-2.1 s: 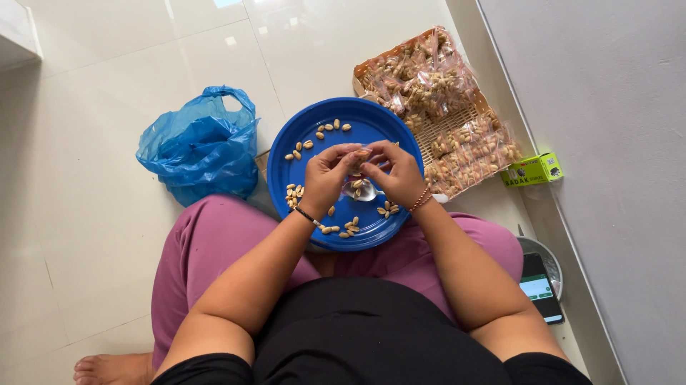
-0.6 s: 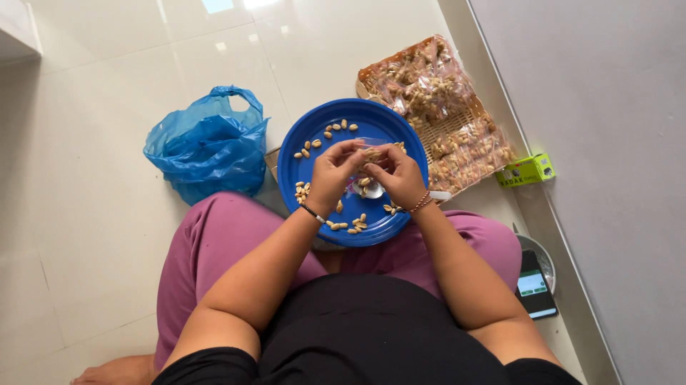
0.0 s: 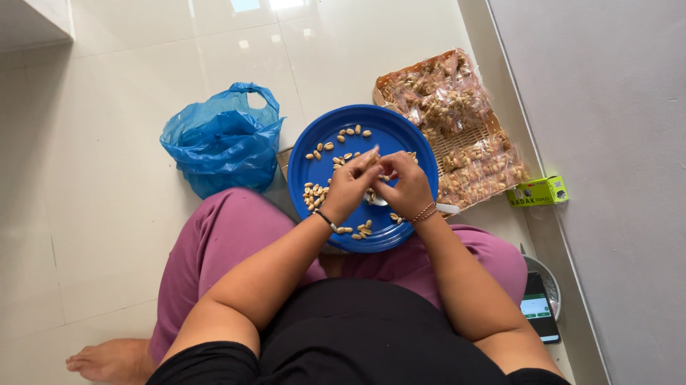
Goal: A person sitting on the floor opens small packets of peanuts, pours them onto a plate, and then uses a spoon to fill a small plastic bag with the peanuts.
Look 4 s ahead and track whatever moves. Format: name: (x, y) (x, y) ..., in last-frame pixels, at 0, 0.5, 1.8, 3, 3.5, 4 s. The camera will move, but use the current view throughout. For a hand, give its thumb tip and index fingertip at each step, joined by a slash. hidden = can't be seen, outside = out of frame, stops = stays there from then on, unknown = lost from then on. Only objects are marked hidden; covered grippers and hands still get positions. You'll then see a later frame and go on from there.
small clear peanut packet: (374, 164) (365, 162) (335, 141) (318, 140) stops
small clear peanut packet: hidden hidden (466, 142) (387, 167) (389, 168) (380, 161)
left hand: (383, 166)/(379, 146) (380, 164)/(377, 156) (341, 148)/(331, 134) (384, 181)/(384, 173) (385, 175)/(385, 164) (383, 163)/(384, 158)
right hand: (370, 173)/(378, 169) (370, 179)/(375, 175) (475, 137)/(474, 136) (383, 178)/(388, 163) stops

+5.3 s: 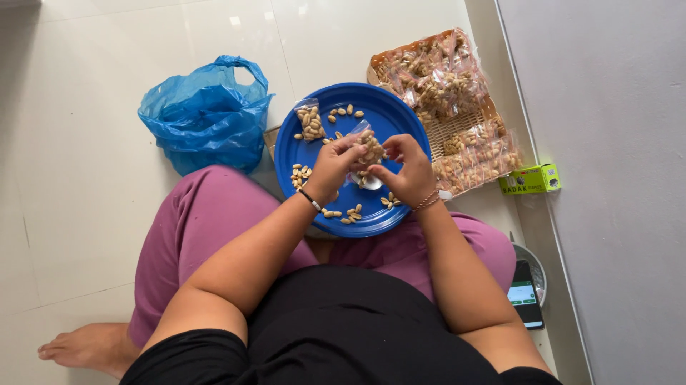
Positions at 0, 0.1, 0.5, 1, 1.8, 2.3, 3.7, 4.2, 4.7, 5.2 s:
small clear peanut packet: (366, 148) (368, 149) (378, 160) (378, 159) (369, 154) (369, 151) (368, 166) stops
left hand: (369, 143)/(371, 135) (369, 146)/(373, 133) (383, 158)/(381, 151) (386, 164)/(382, 155) (376, 156)/(372, 148) (379, 153)/(375, 146) (375, 161)/(374, 155) (375, 162)/(375, 150) (374, 153)/(375, 150) (370, 153)/(371, 150)
right hand: (368, 166)/(386, 146) (374, 162)/(385, 147) (365, 171)/(374, 172) (367, 167)/(376, 175) (368, 169)/(378, 171) (368, 162)/(380, 170) (378, 161)/(375, 153) stops

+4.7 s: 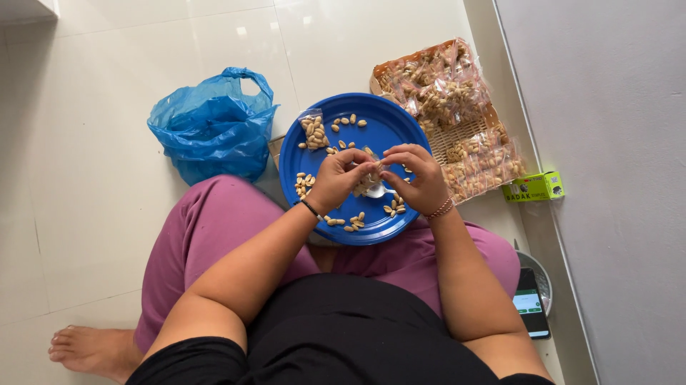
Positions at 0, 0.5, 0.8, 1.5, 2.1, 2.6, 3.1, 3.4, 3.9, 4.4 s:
small clear peanut packet: (369, 174) (367, 171) (370, 173) (369, 176) (375, 177) (384, 171) (382, 171) (373, 166) (338, 118) (331, 116)
left hand: (377, 162)/(378, 159) (373, 161)/(373, 159) (380, 164)/(377, 161) (372, 159)/(374, 163) (378, 165)/(380, 164) (383, 162)/(386, 161) (375, 163)/(377, 160) (368, 176)/(362, 154) (326, 167)/(326, 149) (337, 167)/(337, 148)
right hand: (382, 172)/(383, 163) (377, 174)/(378, 163) (375, 171)/(379, 162) (373, 173)/(379, 164) (384, 169)/(385, 170) (390, 168)/(389, 169) (390, 173)/(391, 173) (383, 165)/(381, 164) (346, 108)/(346, 104) (364, 119)/(359, 99)

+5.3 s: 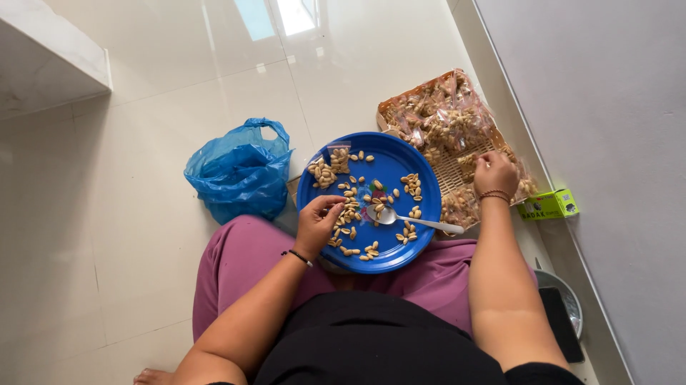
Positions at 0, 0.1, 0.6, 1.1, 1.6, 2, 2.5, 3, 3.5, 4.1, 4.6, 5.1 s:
small clear peanut packet: (472, 165) (473, 168) (364, 223) (368, 216) (369, 207) (356, 202) (365, 211) (376, 211) (360, 194) (364, 205) (348, 211) (345, 206)
left hand: (342, 204)/(345, 199) (346, 205)/(348, 197) (372, 228)/(371, 215) (362, 213)/(364, 202) (362, 206)/(363, 198) (363, 200)/(361, 185) (370, 204)/(376, 205) (384, 198)/(386, 192) (361, 190)/(366, 175) (368, 199)/(377, 201) (365, 202)/(365, 207) (352, 192)/(355, 203)
right hand: (479, 160)/(482, 160) (486, 153)/(486, 153) (372, 214)/(371, 211) (373, 215)/(372, 200) (364, 219)/(367, 206) (355, 216)/(361, 212) (364, 217)/(366, 216) (368, 215)/(371, 219) (363, 215)/(367, 182) (358, 211)/(364, 215) (342, 216)/(347, 215) (336, 217)/(344, 219)

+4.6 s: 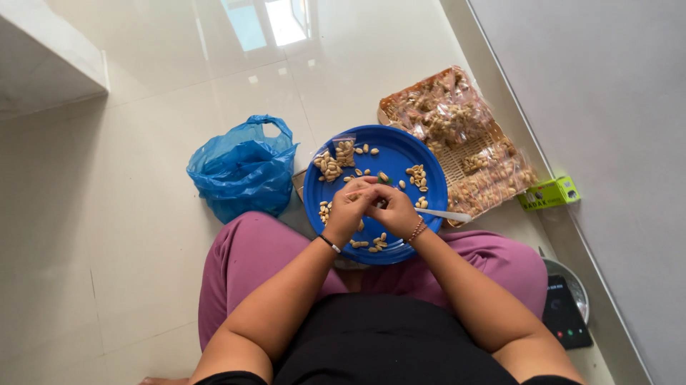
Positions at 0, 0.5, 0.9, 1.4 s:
small clear peanut packet: (364, 194) (361, 189) (378, 159) (367, 155)
left hand: (378, 188)/(377, 194) (365, 178)/(368, 190) (355, 180)/(338, 157) (354, 179)/(338, 155)
right hand: (355, 203)/(360, 202) (349, 204)/(356, 206) (376, 167)/(382, 158) (480, 193)/(493, 179)

